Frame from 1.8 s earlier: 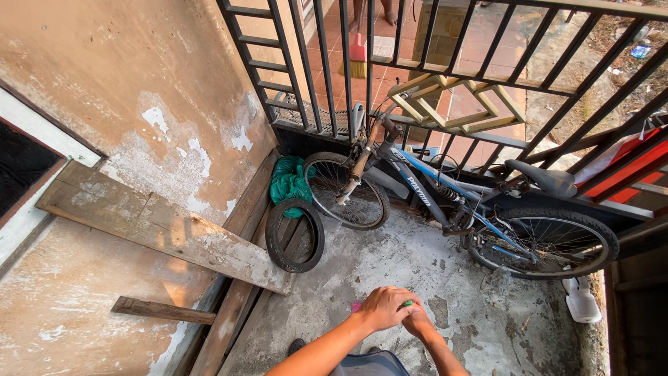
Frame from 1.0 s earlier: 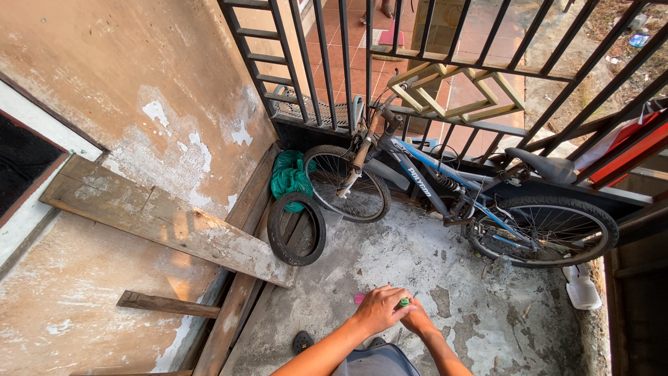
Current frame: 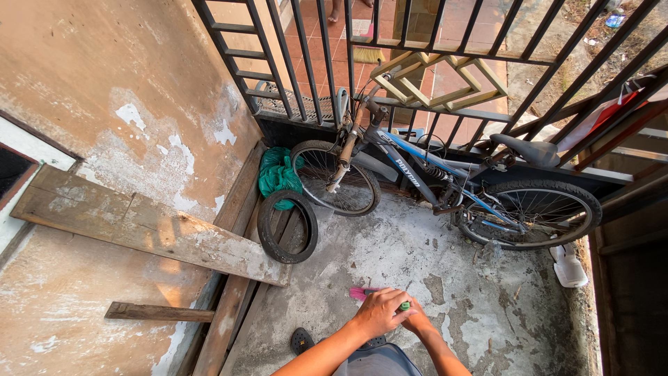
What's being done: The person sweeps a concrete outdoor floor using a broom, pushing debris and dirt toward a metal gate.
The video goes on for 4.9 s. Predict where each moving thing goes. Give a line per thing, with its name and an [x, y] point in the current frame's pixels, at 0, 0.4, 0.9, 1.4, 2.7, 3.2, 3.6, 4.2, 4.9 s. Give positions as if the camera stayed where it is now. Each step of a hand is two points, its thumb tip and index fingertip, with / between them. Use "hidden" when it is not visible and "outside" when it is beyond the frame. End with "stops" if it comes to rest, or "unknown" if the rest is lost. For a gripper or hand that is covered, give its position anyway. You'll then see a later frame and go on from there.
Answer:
pink-bristled broom with long handle: [384, 297] [381, 297] [384, 293] [387, 312] outside outside outside outside outside
left hand: [416, 311]/[405, 304] [409, 307]/[400, 301] [398, 308]/[392, 303] [417, 356]/[413, 356] outside outside outside unknown
right hand: [386, 306]/[389, 304] [384, 304]/[385, 300] [381, 310]/[380, 300] [389, 340]/[385, 335] outside outside outside outside outside

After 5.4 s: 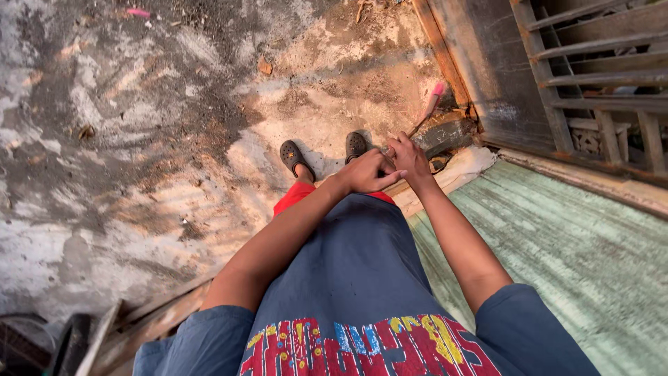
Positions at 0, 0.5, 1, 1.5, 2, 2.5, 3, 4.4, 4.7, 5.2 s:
pink-bristled broom with long handle: [411, 133] [384, 119] [390, 130] [392, 140] [329, 161] [335, 153] [440, 120] [239, 171] [138, 265] [110, 353]
left hand: [403, 176]/[378, 178] [415, 160]/[398, 169] [411, 184]/[397, 195] [426, 184]/[407, 194] [401, 197]/[389, 211] [453, 189]/[430, 192] [464, 193]/[445, 201] [303, 213]/[304, 220] [171, 284]/[180, 290] [75, 352]/[88, 355]
right hand: [388, 152]/[390, 145] [375, 145]/[374, 140] [379, 159]/[380, 149] [386, 166]/[385, 157] [343, 180]/[340, 174] [360, 168]/[356, 161] [423, 145]/[421, 143] [266, 178]/[267, 173] [183, 259]/[187, 247] [158, 319]/[160, 310]

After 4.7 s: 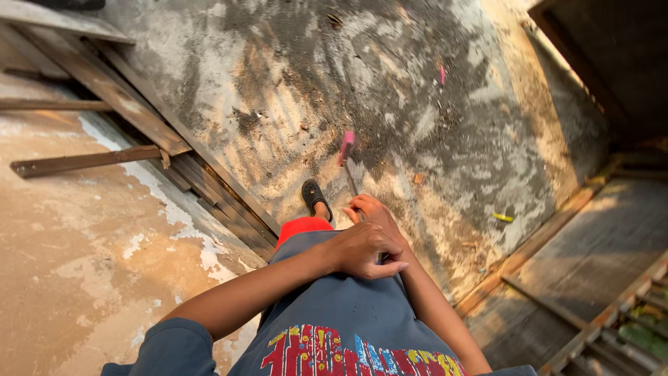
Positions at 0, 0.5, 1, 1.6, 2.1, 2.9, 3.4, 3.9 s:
pink-bristled broom with long handle: [354, 188] [224, 150] [236, 191] [321, 189] [313, 156] outside outside [262, 74]
left hand: [402, 265]/[381, 261] [295, 168]/[285, 175] [274, 115]/[278, 133] [334, 147]/[341, 158] [310, 86]/[319, 100] outside outside outside/[298, 17]
right hand: [346, 212]/[352, 209] [255, 182]/[258, 177] [286, 193]/[287, 189] [356, 174]/[347, 183] [338, 139]/[326, 146] outside outside [288, 96]/[283, 95]

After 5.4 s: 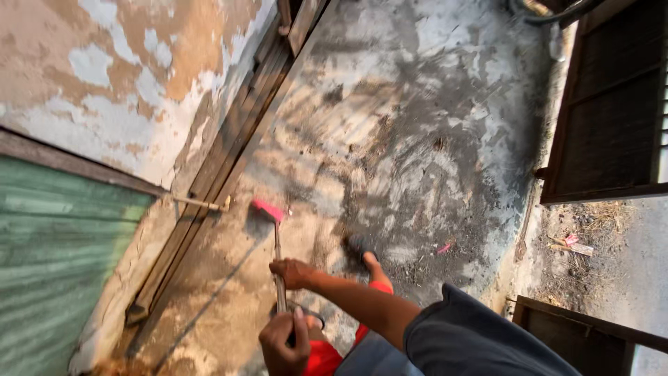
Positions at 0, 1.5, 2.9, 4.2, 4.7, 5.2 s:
pink-bristled broom with long handle: [278, 256] [254, 305] [519, 67] outside outside outside
left hand: [298, 311]/[306, 325] outside [543, 55]/[524, 56] outside outside outside
right hand: [275, 276]/[277, 271] [247, 334]/[258, 325] [469, 88]/[473, 101] outside outside outside

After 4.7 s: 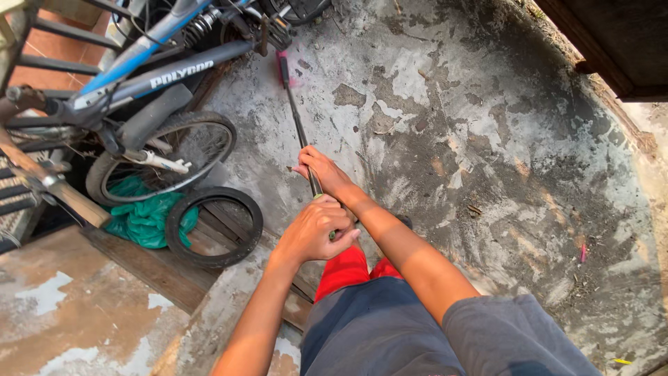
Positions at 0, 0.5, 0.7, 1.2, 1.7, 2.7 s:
pink-bristled broom with long handle: [301, 134] [325, 126] [397, 79] outside outside outside
left hand: [356, 235]/[335, 237] [379, 258]/[355, 262] [455, 246]/[418, 244] outside outside outside
right hand: [297, 168]/[304, 163] [321, 168]/[329, 163] [384, 131]/[389, 114] outside outside outside

